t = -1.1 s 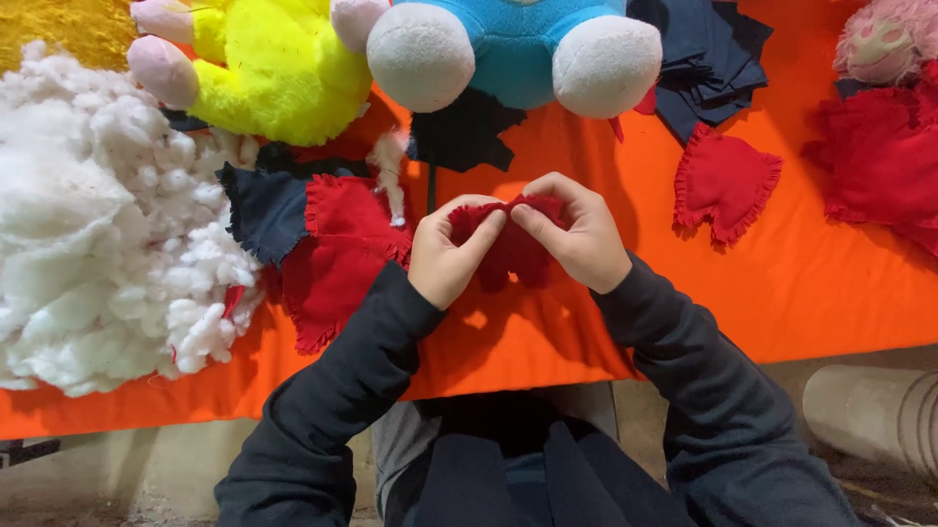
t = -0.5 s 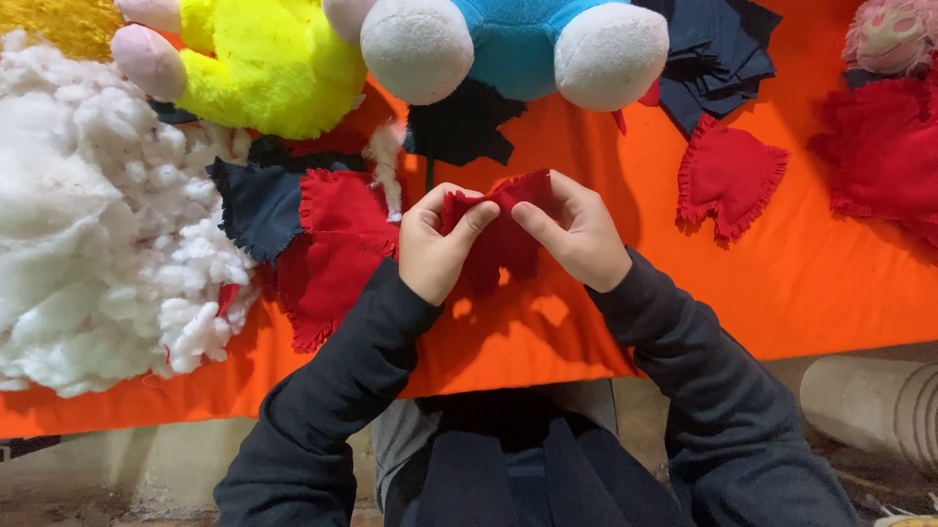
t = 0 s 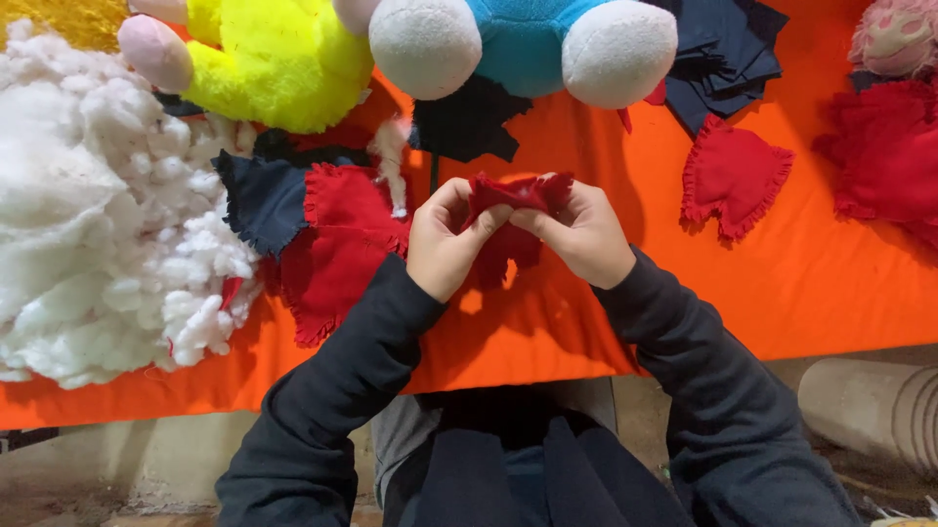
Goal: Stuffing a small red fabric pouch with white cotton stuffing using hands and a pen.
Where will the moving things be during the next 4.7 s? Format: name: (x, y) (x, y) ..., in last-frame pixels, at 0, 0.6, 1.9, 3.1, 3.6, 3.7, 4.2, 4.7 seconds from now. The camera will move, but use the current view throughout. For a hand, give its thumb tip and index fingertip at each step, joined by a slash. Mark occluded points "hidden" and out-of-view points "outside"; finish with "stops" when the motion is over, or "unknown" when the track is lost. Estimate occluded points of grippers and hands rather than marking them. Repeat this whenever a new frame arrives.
small red fabric pouch: (511, 224) (517, 188) (502, 169) (508, 185) (510, 174) (513, 189) (522, 182) (518, 190)
left hand: (510, 204)/(499, 198) (523, 213)/(507, 184) (502, 191)/(493, 182) (509, 185)/(502, 183) (507, 182)/(499, 182) (514, 190)/(507, 189) (525, 210)/(512, 190) (529, 220)/(518, 198)
right hand: (505, 205)/(510, 199) (521, 189)/(530, 166) (536, 181)/(529, 191) (537, 181)/(544, 205) (534, 174)/(533, 184) (553, 175)/(542, 195) (516, 197)/(518, 185) (520, 199)/(513, 193)

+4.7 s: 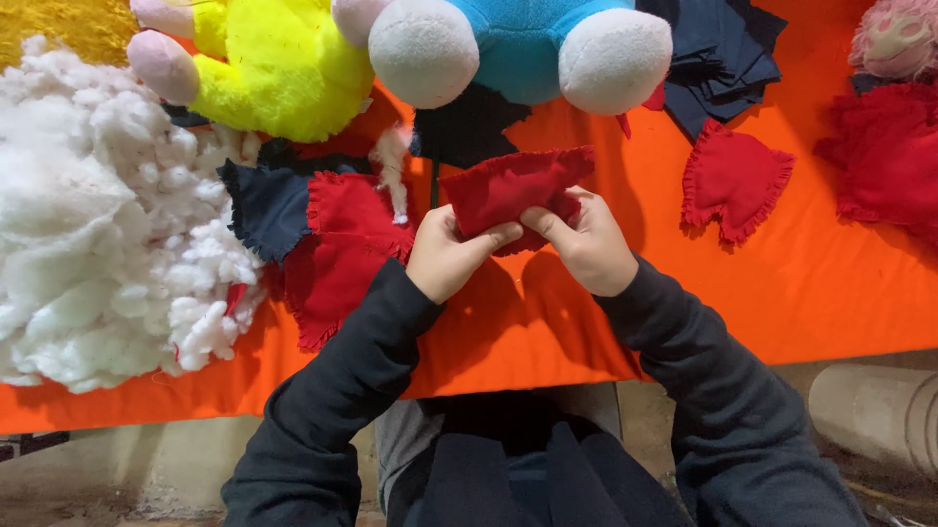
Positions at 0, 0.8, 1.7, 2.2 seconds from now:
small red fabric pouch: (516, 196) (514, 234) (512, 215) (513, 206)
left hand: (527, 226)/(516, 205) (512, 213)/(498, 223) (502, 205)/(495, 203) (502, 210)/(502, 192)
right hand: (517, 205)/(511, 200) (526, 201)/(533, 213) (508, 212)/(516, 206) (518, 209)/(504, 189)

